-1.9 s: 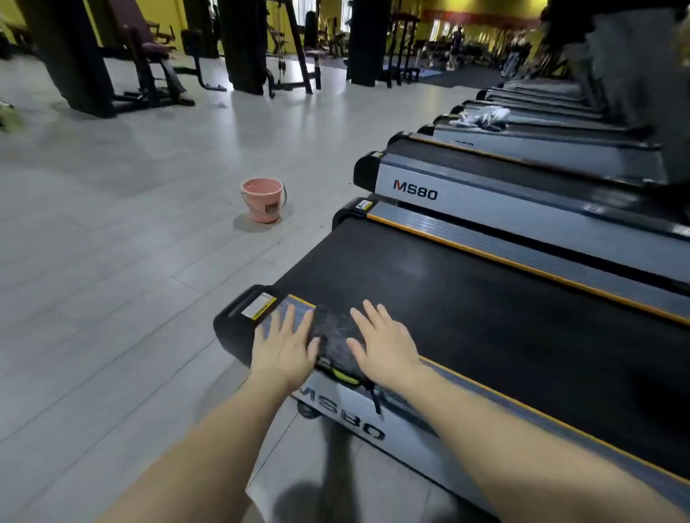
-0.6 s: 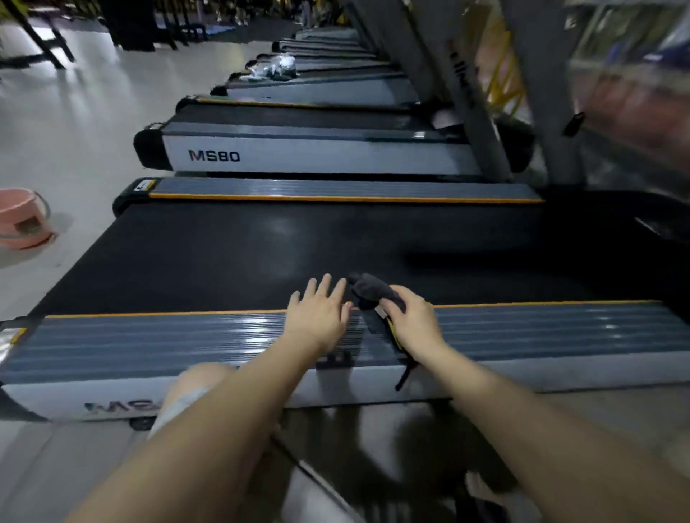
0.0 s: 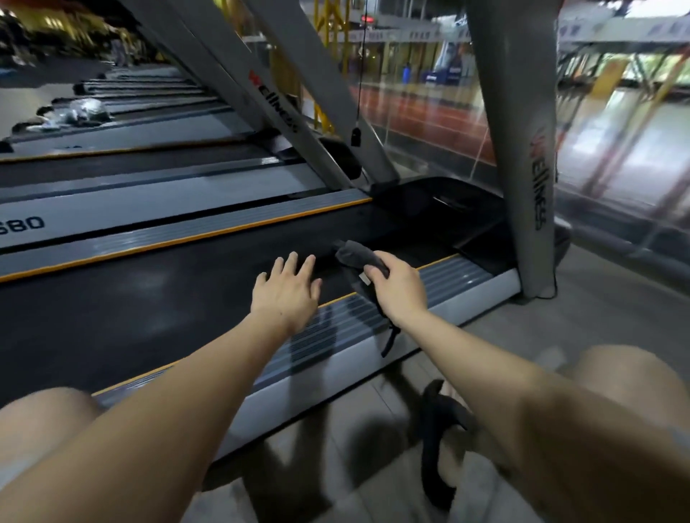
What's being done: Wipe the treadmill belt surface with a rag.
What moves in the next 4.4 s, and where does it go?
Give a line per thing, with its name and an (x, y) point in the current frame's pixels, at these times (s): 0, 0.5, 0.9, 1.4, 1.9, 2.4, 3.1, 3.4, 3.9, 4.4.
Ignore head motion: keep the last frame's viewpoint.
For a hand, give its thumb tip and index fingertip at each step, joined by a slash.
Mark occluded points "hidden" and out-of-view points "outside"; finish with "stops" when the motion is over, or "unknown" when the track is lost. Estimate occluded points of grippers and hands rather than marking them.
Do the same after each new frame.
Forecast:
dark gray rag: (362, 267) (350, 242) (363, 215) (347, 221) (364, 209) (360, 207) (365, 206) (334, 216) stops
left hand: (317, 277)/(311, 254) (323, 262)/(318, 249) (324, 243)/(322, 233) (326, 228)/(325, 223) stops
right hand: (369, 264)/(366, 258) (358, 241)/(356, 237) (368, 215)/(370, 217) (347, 218)/(353, 214) (365, 210)/(367, 209) (363, 208)/(361, 205) (370, 206)/(366, 204) (338, 219)/(333, 214) (334, 218)/(330, 213) (337, 218)/(336, 215)

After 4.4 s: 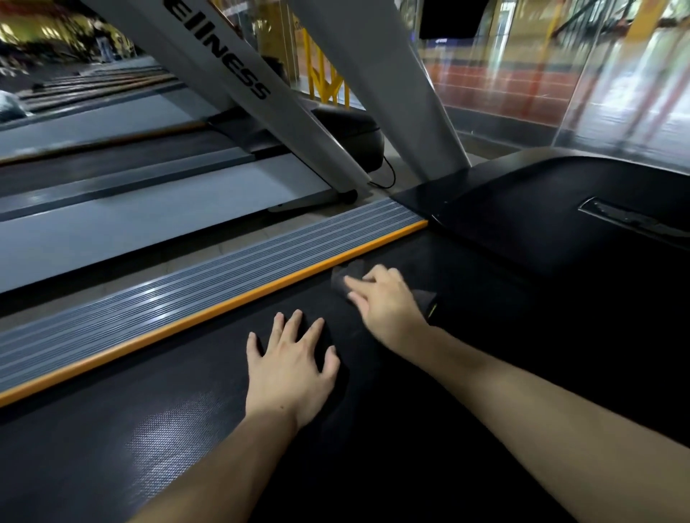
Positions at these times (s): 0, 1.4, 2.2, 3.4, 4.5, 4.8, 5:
dark gray rag: (351, 281) (438, 253) (386, 294) (461, 261) (469, 273) (456, 284) (466, 287)
left hand: (332, 342)/(320, 312) (342, 350)/(332, 319) (345, 351)/(334, 320) (346, 353)/(333, 320) (391, 379)/(383, 362) (393, 381)/(383, 359) (397, 382)/(382, 359)
right hand: (356, 294)/(352, 283) (440, 261)/(435, 251) (397, 299)/(394, 294) (466, 269)/(460, 258) (474, 286)/(468, 276) (468, 293)/(459, 282) (474, 303)/(464, 289)

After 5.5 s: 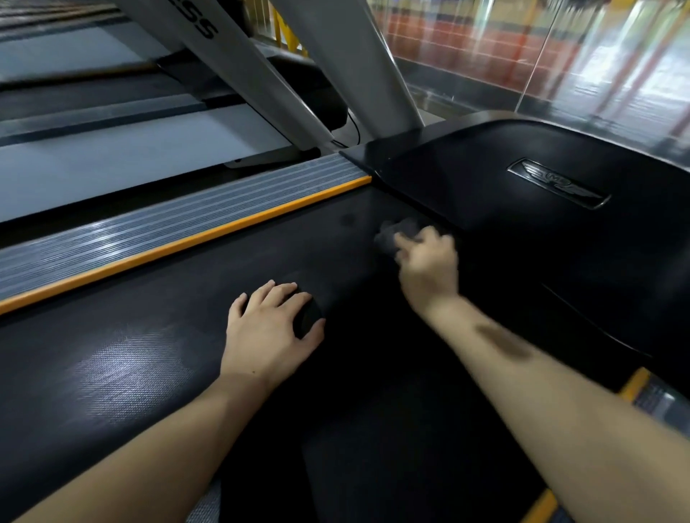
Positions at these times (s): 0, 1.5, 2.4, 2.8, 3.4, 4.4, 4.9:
dark gray rag: (399, 238) (437, 242) (417, 259) (374, 300) (393, 287) (390, 323) (393, 343)
left hand: (321, 318)/(308, 296) (321, 316)/(305, 294) (319, 318)/(304, 296) (316, 315)/(304, 296) (314, 316)/(302, 299) (387, 411)/(336, 323) (389, 436)/(337, 331)
right hand: (403, 253)/(397, 242) (440, 253)/(439, 243) (431, 271)/(421, 260) (383, 321)/(370, 302) (401, 310)/(390, 291) (403, 348)/(383, 322) (402, 362)/(399, 344)

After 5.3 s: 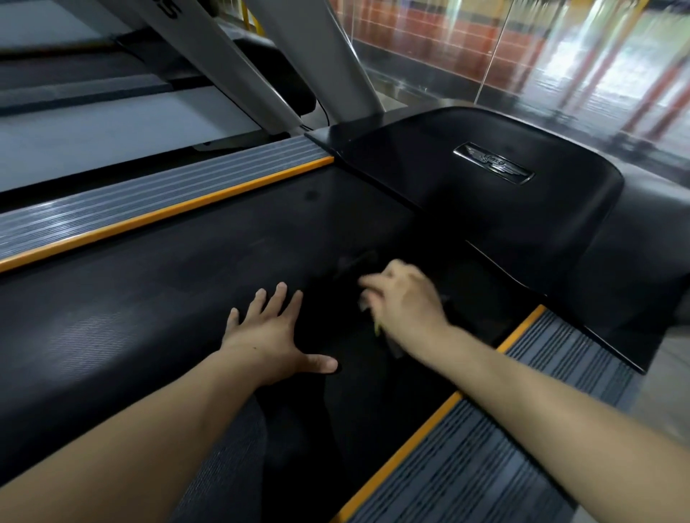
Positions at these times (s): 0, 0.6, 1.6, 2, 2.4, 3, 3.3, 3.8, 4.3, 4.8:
dark gray rag: (364, 283) (356, 311) (370, 309) (435, 270) (458, 274) (456, 277) (385, 332) (372, 345) (362, 343) (346, 342)
left hand: (336, 361)/(299, 287) (337, 360)/(298, 286) (337, 361)/(298, 287) (349, 393)/(320, 315) (348, 398)/(319, 311) (346, 398)/(319, 311) (348, 398)/(319, 312) (347, 397)/(315, 321) (290, 413)/(278, 366) (237, 461)/(233, 406)
right hand: (367, 293)/(363, 280) (357, 324)/(355, 308) (378, 322)/(381, 310) (443, 279)/(449, 273) (462, 282)/(467, 272) (467, 279)/(474, 270) (401, 356)/(401, 338) (380, 356)/(380, 343) (367, 355)/(364, 346) (356, 355)/(359, 342)

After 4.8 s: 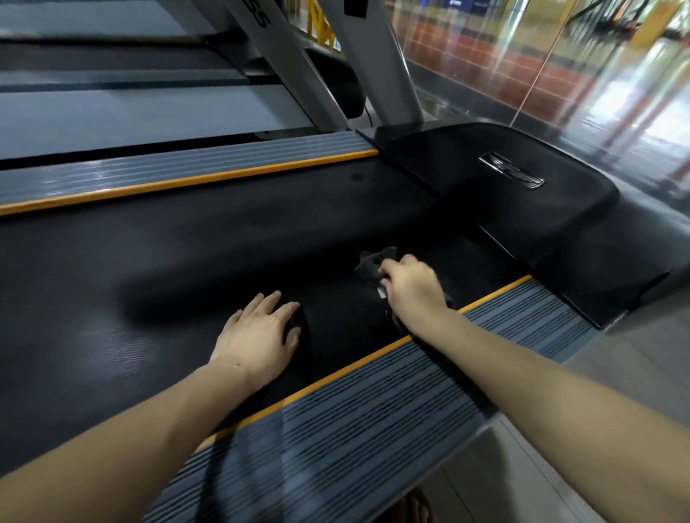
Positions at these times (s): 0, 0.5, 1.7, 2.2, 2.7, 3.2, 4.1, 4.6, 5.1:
dark gray rag: (377, 270) (327, 266) (288, 186) (276, 187) (225, 193) (196, 196) (287, 183) stops
left hand: (298, 324)/(295, 296) (250, 302)/(251, 275) (194, 221)/(199, 213) (148, 233)/(155, 225) (147, 234)/(153, 223) (155, 231)/(156, 222) (159, 229)/(154, 221) (160, 230)/(153, 221) (159, 228)/(149, 218)
right hand: (384, 278)/(386, 272) (329, 270)/(326, 258) (288, 178)/(289, 174) (281, 186)/(278, 182) (234, 193)/(231, 186) (196, 206)/(195, 197) (288, 184)/(291, 177) stops

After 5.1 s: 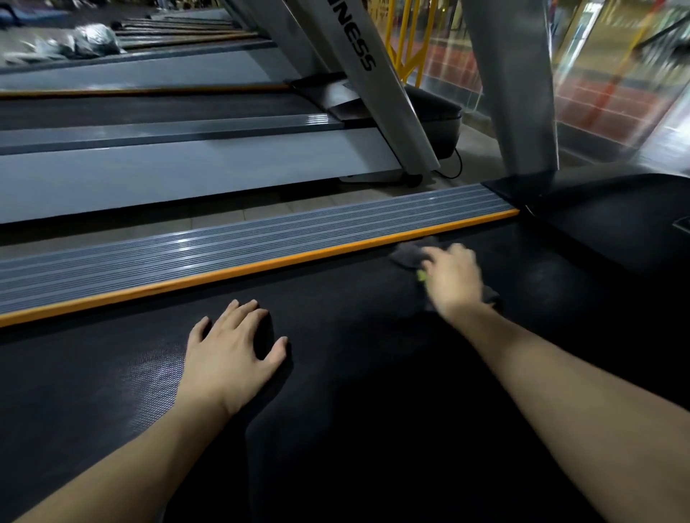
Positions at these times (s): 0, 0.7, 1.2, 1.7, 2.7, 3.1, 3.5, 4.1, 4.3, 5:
dark gray rag: (420, 261) (438, 270) (460, 275) (422, 288) (350, 333) (375, 338) (480, 321) (472, 321) (350, 365) (398, 362)
left hand: (282, 334)/(264, 310) (285, 337)/(266, 313) (283, 338)/(265, 313) (285, 339)/(265, 313) (275, 346)/(271, 338) (302, 441)/(298, 402) (309, 448)/(295, 405) (307, 443)/(294, 404) (309, 447)/(295, 402) (308, 448)/(295, 405)
right hand: (424, 259)/(423, 251) (436, 282)/(443, 274) (463, 285)/(472, 275) (430, 301)/(438, 289) (367, 352)/(366, 329) (383, 362)/(387, 349) (494, 332)/(496, 320) (477, 336)/(481, 322) (361, 390)/(362, 368) (423, 380)/(415, 358)

